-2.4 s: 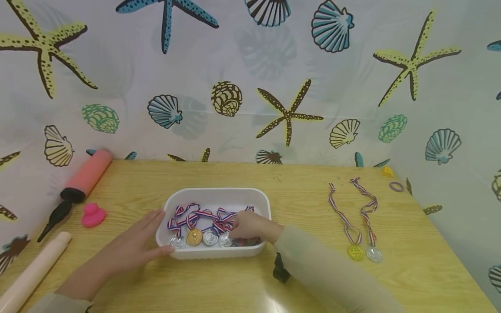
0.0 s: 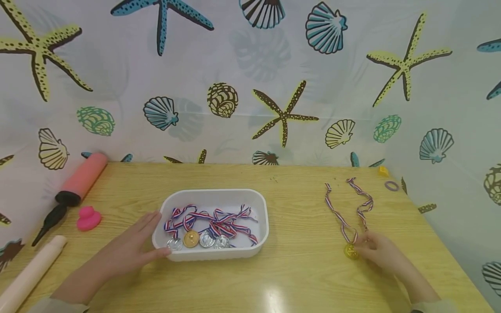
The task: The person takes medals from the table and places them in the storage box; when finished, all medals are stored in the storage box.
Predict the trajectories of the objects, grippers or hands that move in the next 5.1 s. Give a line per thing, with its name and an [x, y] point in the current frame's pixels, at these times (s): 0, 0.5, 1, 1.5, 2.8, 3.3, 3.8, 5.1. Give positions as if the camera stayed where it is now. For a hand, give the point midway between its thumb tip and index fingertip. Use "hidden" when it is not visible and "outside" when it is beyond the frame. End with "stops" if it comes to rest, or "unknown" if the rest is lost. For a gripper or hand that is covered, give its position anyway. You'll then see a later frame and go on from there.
gold medal with striped ribbon: [352, 251] [350, 248] [351, 247] [351, 247] [320, 153] [266, 164] [243, 212] [236, 241]
right hand: [330, 238] [327, 239] [327, 239] [327, 238] [304, 152] [255, 160] [234, 203] [229, 228]

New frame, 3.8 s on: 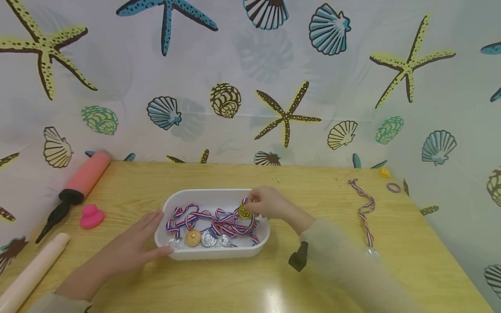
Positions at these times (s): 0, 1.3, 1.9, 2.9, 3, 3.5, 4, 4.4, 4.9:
gold medal with striped ribbon: [245, 211] [238, 240] stops
silver medal with striped ribbon: [373, 254] [373, 254] [373, 254] [373, 254] [372, 254] [371, 254] [371, 251] [371, 251] [367, 244]
right hand: [236, 202] [231, 227] [237, 208] [339, 221] [346, 228] [345, 242] [346, 244] [346, 243] [345, 236]

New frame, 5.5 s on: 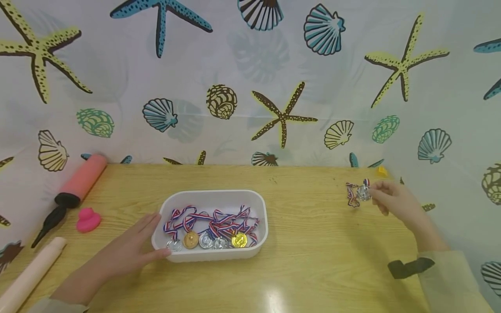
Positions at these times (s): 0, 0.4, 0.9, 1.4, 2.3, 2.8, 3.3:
silver medal with striped ribbon: [364, 192] [330, 143] [261, 107] [236, 168] [200, 219] [202, 225] [202, 225]
right hand: [342, 188] [314, 143] [253, 112] [228, 165] [199, 211] [201, 216] [201, 201]

